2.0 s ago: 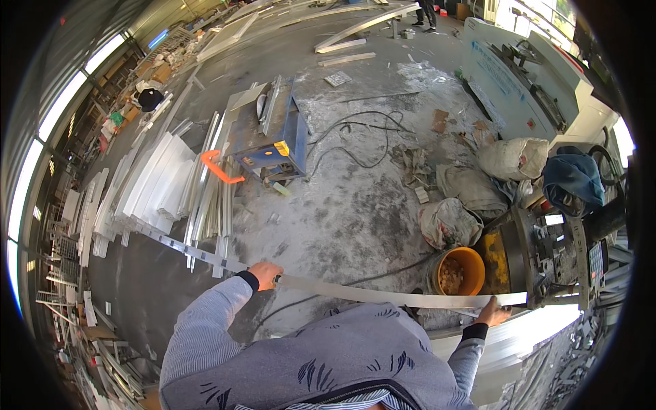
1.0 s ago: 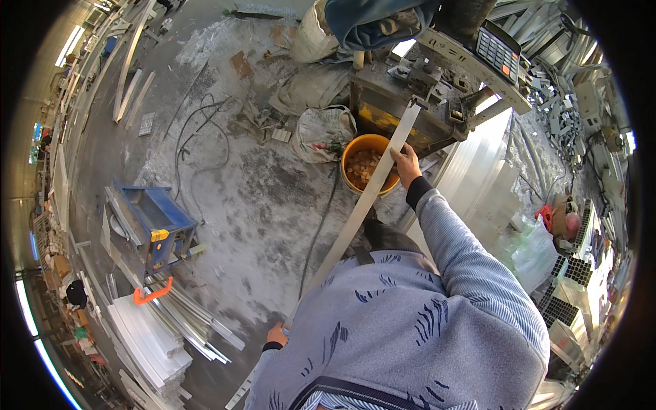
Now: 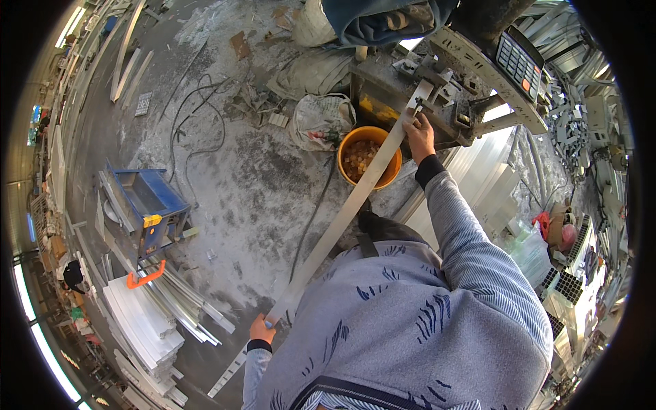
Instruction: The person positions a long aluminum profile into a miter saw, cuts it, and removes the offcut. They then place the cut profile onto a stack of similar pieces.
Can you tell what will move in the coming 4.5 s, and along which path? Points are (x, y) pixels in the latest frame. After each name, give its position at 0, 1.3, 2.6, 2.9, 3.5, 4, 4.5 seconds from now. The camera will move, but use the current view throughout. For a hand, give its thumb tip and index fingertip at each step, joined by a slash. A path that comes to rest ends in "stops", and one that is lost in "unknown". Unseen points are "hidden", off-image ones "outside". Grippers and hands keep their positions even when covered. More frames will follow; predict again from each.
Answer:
long aluminum profile with square holes: (324, 246) (319, 244) (308, 256) (313, 254) (316, 248) (323, 239) (334, 234)
left hand: (274, 327)/(267, 318) (269, 333)/(256, 325) (256, 337)/(243, 330) (258, 337)/(247, 330) (263, 330)/(253, 323) (265, 328)/(254, 321) (299, 296)/(287, 285)
right hand: (405, 122)/(407, 111) (399, 124)/(404, 110) (406, 126)/(411, 113) (407, 127)/(411, 115) (405, 126)/(410, 115) (407, 124)/(413, 115) (395, 156)/(403, 141)

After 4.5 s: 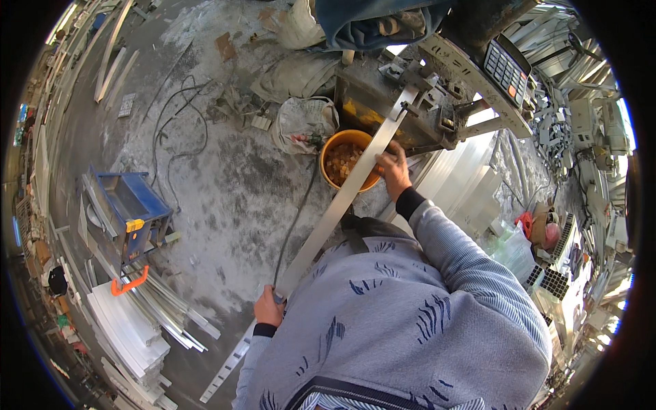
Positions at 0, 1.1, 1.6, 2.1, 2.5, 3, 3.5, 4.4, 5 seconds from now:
long aluminum profile with square holes: (318, 238) (310, 245) (317, 234) (321, 225) (322, 225) (321, 226) (322, 225) (323, 229) (322, 231)
left hand: (284, 300)/(273, 290) (255, 339)/(242, 331) (277, 295)/(269, 286) (275, 292)/(272, 284) (269, 315)/(259, 307) (264, 317)/(259, 310) (265, 314)/(261, 310) (269, 314)/(263, 310) (271, 313)/(264, 311)
right hand: (379, 160)/(387, 144) (367, 157)/(365, 152) (374, 186)/(376, 178) (416, 158)/(418, 149) (445, 131)/(449, 120) (445, 137)/(450, 120) (439, 140)/(444, 119) (379, 115)/(379, 116) (380, 114)/(381, 118)

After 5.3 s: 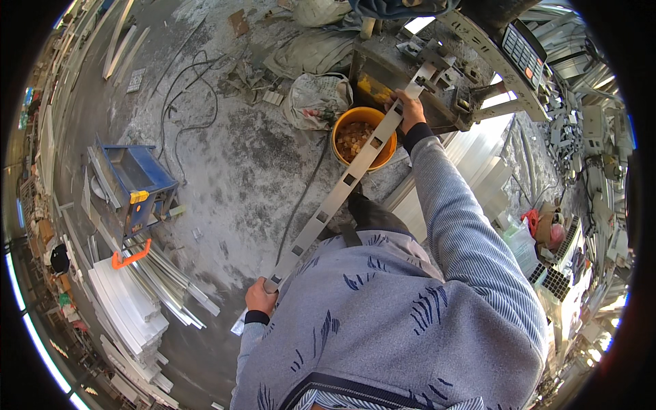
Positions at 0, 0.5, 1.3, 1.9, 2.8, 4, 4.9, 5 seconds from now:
long aluminum profile with square holes: (331, 204) (330, 204) (326, 208) (320, 235) (329, 229) (331, 205) stops
left hand: (273, 288)/(266, 285) (273, 285)/(265, 280) (272, 291)/(261, 283) (283, 285)/(275, 279) (287, 286)/(280, 283) (286, 279)/(273, 275) stops
right hand: (398, 89)/(397, 94) (396, 89)/(397, 93) (394, 94)/(394, 97) (406, 107)/(406, 97) (412, 90)/(410, 98) (395, 95)/(393, 99) stops

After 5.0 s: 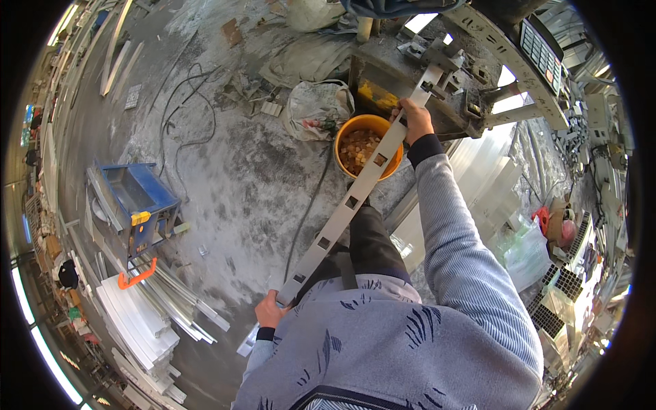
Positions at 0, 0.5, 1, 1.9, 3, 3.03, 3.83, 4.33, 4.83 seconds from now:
left hand: (291, 302)/(277, 295) (266, 333)/(257, 328) (269, 323)/(261, 318) (269, 309)/(266, 303) (271, 310)/(269, 305) (271, 310)/(269, 305) (277, 310)/(272, 305) (301, 283)/(291, 275) (301, 285)/(291, 277)
right hand: (402, 98)/(400, 104) (368, 155)/(370, 154) (376, 141)/(376, 143) (463, 124)/(473, 110) (421, 113)/(438, 103) (418, 111)/(434, 102) (400, 95)/(402, 102) stops

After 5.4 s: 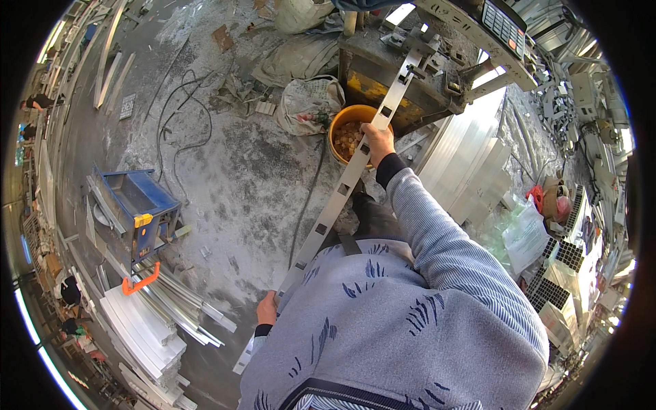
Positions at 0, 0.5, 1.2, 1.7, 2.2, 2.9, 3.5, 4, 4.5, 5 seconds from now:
left hand: (274, 299)/(276, 294) (282, 290)/(281, 285) (282, 286)/(282, 281) (289, 285)/(283, 279) (297, 279)/(287, 273) (309, 262)/(297, 257) (309, 264)/(297, 257) (280, 302)/(276, 294) (281, 295)/(278, 289) (283, 288)/(280, 282)
right hand: (363, 124)/(365, 126) (382, 110)/(380, 112) (446, 104)/(454, 87) (426, 99)/(437, 87) (387, 78)/(388, 83) (388, 78)/(388, 84) (389, 79)/(389, 84) (363, 128)/(363, 130) (368, 116)/(367, 121) (398, 107)/(397, 105)

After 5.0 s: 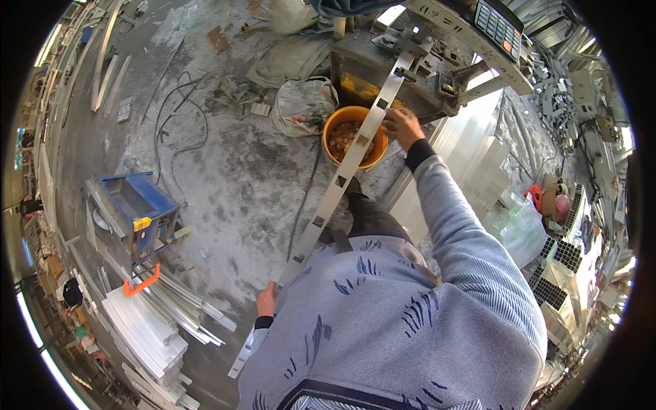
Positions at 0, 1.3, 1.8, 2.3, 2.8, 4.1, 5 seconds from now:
left hand: (278, 289)/(275, 284) (279, 291)/(276, 286) (294, 270)/(289, 267) (295, 271)/(289, 267) (297, 271)/(288, 267) (282, 297)/(272, 292) (281, 300)/(272, 295)
right hand: (390, 110)/(389, 107) (390, 84)/(398, 86) (382, 80)/(381, 84) (382, 80)/(380, 83) (382, 79)/(381, 83) (362, 112)/(362, 114) (443, 106)/(450, 87)

